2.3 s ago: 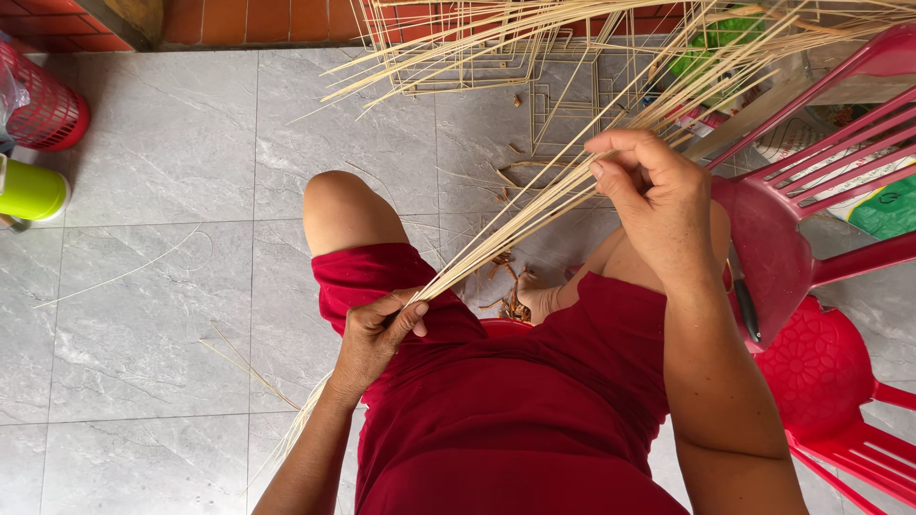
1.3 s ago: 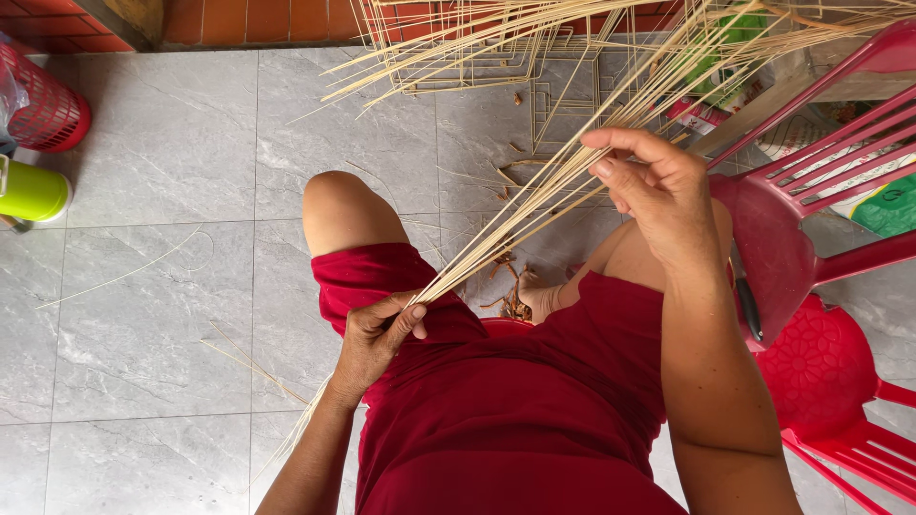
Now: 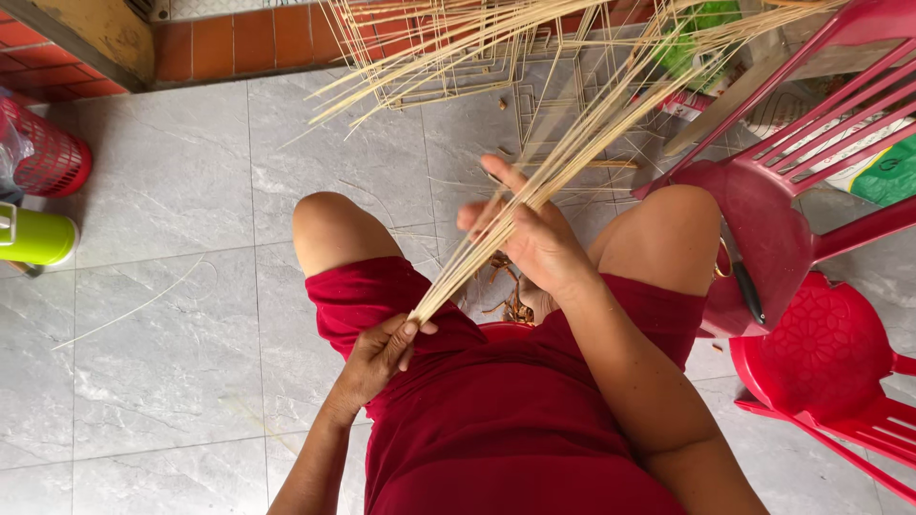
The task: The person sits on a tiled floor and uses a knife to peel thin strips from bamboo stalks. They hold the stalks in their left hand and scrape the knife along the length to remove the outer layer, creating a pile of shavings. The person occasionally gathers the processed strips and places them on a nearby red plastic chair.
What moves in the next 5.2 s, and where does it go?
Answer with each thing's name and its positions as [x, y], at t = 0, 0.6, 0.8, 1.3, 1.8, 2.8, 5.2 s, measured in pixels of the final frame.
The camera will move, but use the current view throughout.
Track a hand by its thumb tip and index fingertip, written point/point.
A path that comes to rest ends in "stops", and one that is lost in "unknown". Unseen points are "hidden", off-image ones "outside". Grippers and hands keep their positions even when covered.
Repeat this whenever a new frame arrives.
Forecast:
bundle of thin bamboo strips: [541, 186] [524, 168] [522, 169] [515, 173] [524, 190] [445, 213] [589, 187]
left hand: [413, 321]/[434, 327] [448, 273]/[472, 279] [448, 270]/[475, 282] [433, 285]/[450, 291] [433, 296]/[452, 301] [431, 236]/[446, 251] [736, 211]/[738, 184]
right hand: [518, 213]/[488, 172] [512, 209]/[506, 168] [523, 200]/[516, 187] [595, 139]/[584, 150] [721, 57]/[730, 15] [494, 223]/[492, 223] [743, 159]/[736, 164]

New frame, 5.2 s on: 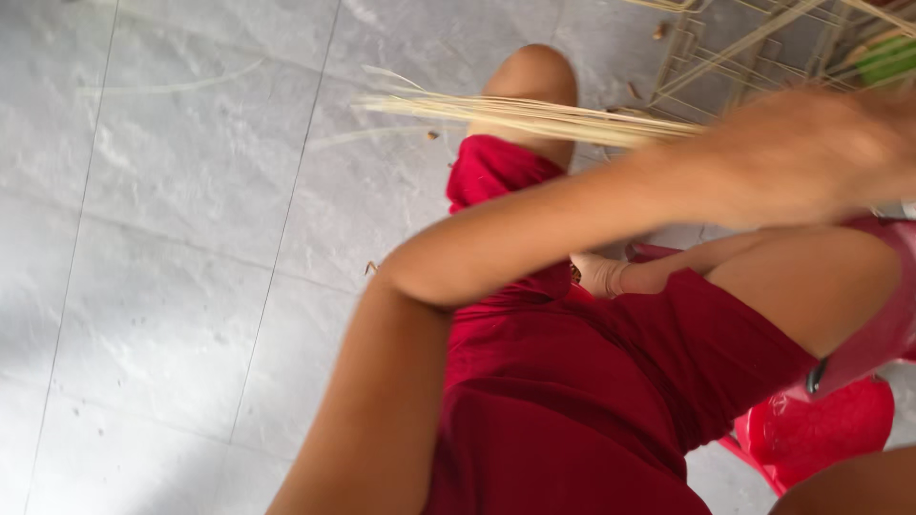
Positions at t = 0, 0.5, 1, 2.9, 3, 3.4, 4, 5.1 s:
bundle of thin bamboo strips: [687, 137] [660, 66] [504, 69] hidden [676, 71] [718, 63] [624, 68] outside
dark red plastic chair: [880, 308] [880, 308] [880, 308] hidden [851, 197] [857, 199] [805, 214] [610, 38]
metal scissors: hidden [794, 177] [794, 177] outside outside [893, 283] [836, 314] [715, 207]
black-handled knife: [816, 376] [803, 269] [796, 207] [773, 318] [764, 319] [758, 316] [724, 319] [640, 225]
left hand: [885, 199]/[892, 163] [654, 89]/[648, 78] [468, 116]/[467, 136] unknown
right hand: [855, 123]/[841, 128] outside [771, 231]/[788, 212] [848, 286]/[827, 295] [843, 288]/[820, 296] [819, 280]/[803, 281] [773, 286]/[764, 287] [651, 175]/[648, 174]

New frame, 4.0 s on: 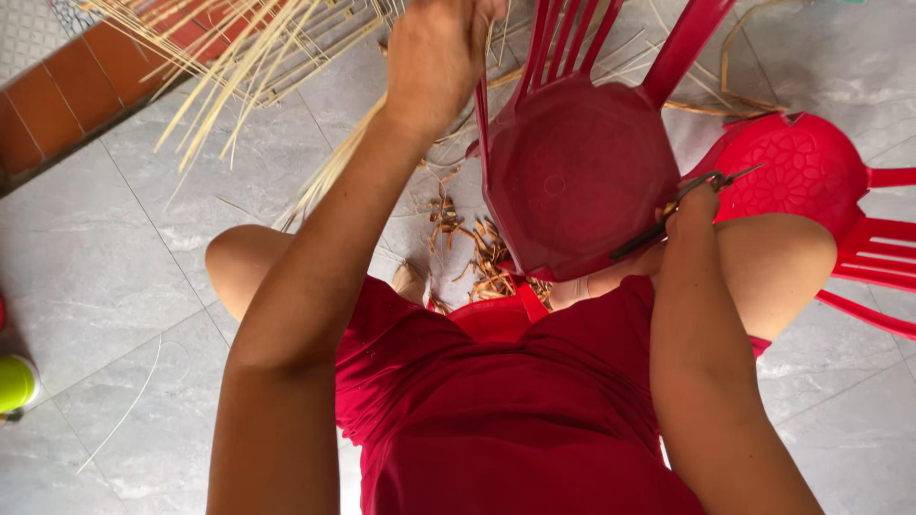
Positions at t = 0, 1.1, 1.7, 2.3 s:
bundle of thin bamboo strips: [378, 114] [100, 8] [404, 103] [417, 111]
dark red plastic chair: [584, 136] [390, 85] [376, 94] [376, 94]
metal scissors: [710, 183] [548, 159] [560, 116] [522, 115]
black-handled knife: [654, 232] [531, 197] [540, 197] [523, 191]
left hand: outside/[488, 7] outside [409, 101]/[410, 95] [433, 114]/[430, 88]
right hand: [694, 175]/[688, 180] [525, 150]/[526, 149] [561, 143]/[556, 141] [522, 145]/[521, 142]

